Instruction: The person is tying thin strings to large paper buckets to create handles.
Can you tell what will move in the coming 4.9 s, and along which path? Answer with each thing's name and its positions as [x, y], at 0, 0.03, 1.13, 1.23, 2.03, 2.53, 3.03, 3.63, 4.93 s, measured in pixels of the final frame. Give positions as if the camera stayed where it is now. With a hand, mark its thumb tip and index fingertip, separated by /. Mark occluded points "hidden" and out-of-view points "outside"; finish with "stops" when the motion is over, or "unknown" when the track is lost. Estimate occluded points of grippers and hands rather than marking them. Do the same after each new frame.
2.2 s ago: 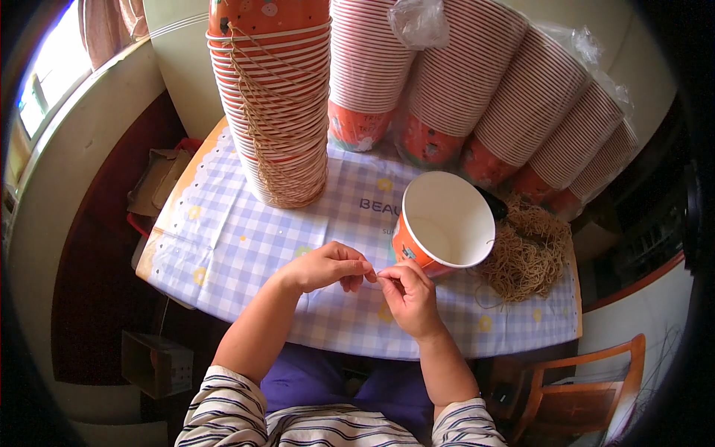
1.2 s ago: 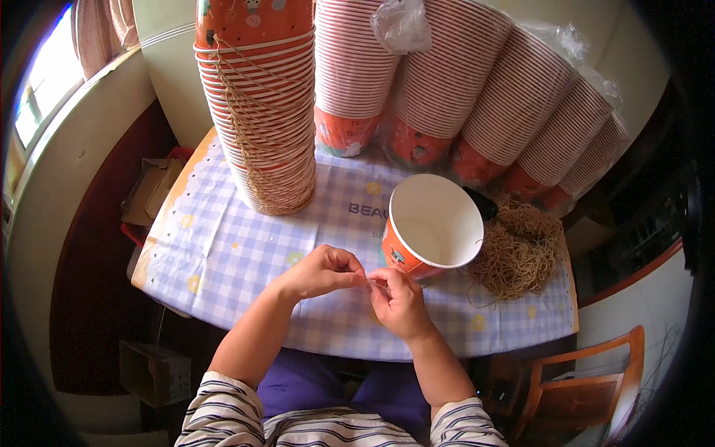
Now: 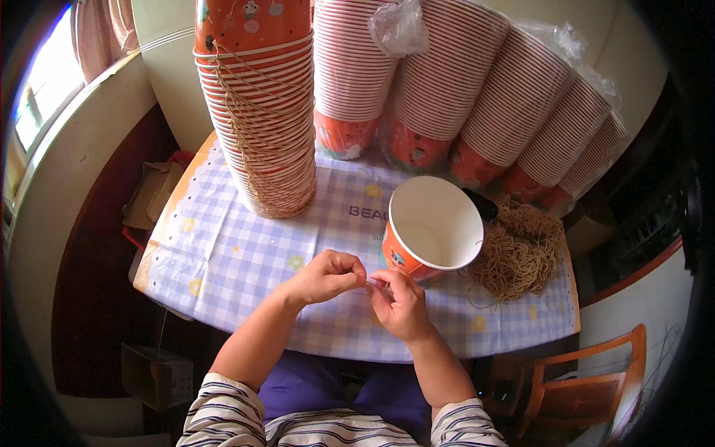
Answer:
orange paper bucket with white inside: [431, 229] [431, 229] [431, 229] [431, 229] [425, 237] [425, 238] [425, 237] [425, 238] [415, 213]
thin tan string: [370, 283] [370, 283] [373, 290] [382, 296] [401, 195] [400, 198] [397, 198] [396, 200] [393, 257]
left hand: [361, 280]/[363, 285] [361, 280]/[363, 285] [367, 292]/[367, 292] [373, 292]/[374, 293] [381, 200]/[385, 194] [384, 200]/[389, 196] [383, 200]/[390, 196] [386, 201]/[391, 195] [375, 287]/[376, 289]
right hand: [372, 286]/[375, 279] [372, 287]/[375, 279] [379, 294]/[382, 289] [393, 295]/[397, 292] [413, 198]/[412, 197] [412, 199]/[408, 197] [405, 199]/[407, 197] [403, 197]/[403, 196] [445, 246]/[440, 238]

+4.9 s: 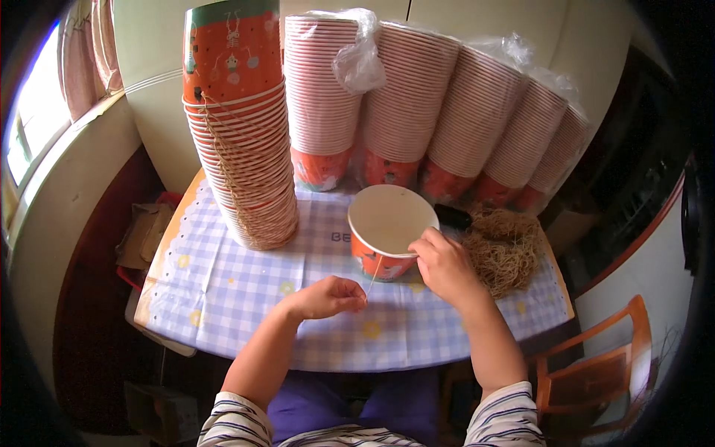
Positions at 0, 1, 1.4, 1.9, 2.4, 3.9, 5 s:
thin tan string: [375, 274] [391, 260] [390, 258] [383, 252] [368, 267] [374, 243] [373, 262]
left hand: [362, 303]/[364, 305] [361, 296]/[364, 296] [345, 258]/[352, 262] [354, 242]/[359, 246] [353, 251]/[355, 251] [368, 271]/[374, 266] [366, 280]/[365, 270]
right hand: [421, 257]/[415, 250] [409, 261]/[406, 249] [409, 252]/[409, 244] [397, 247]/[398, 242] [394, 263]/[393, 257] [393, 279]/[375, 264] [382, 285]/[386, 281]

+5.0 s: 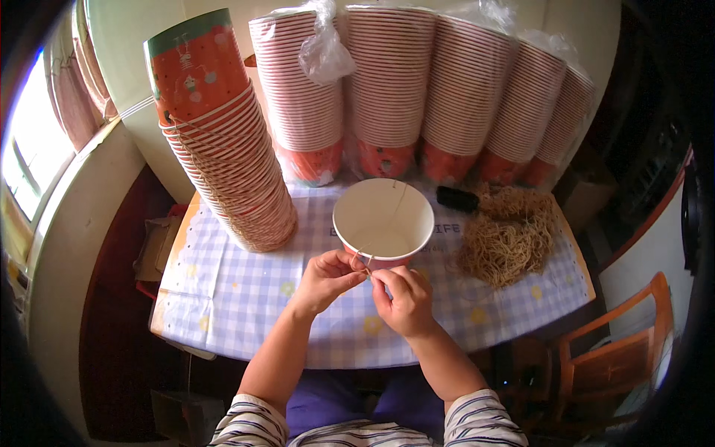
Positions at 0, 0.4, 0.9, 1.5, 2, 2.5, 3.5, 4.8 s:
thin tan string: [366, 256] [366, 256] [366, 256] [365, 253] [364, 250] [365, 249] [369, 245] [370, 241]
right hand: [378, 279]/[379, 275] [378, 273]/[380, 270] [374, 274]/[379, 268] [374, 274]/[376, 270] stops

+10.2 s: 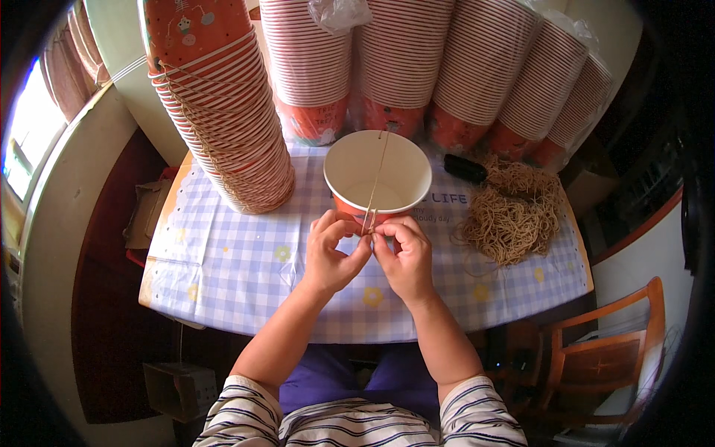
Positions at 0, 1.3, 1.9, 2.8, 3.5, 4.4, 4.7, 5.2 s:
right hand: [376, 237]/[381, 232] [380, 231]/[375, 231] [375, 228]/[366, 225] [375, 229]/[372, 231] stops

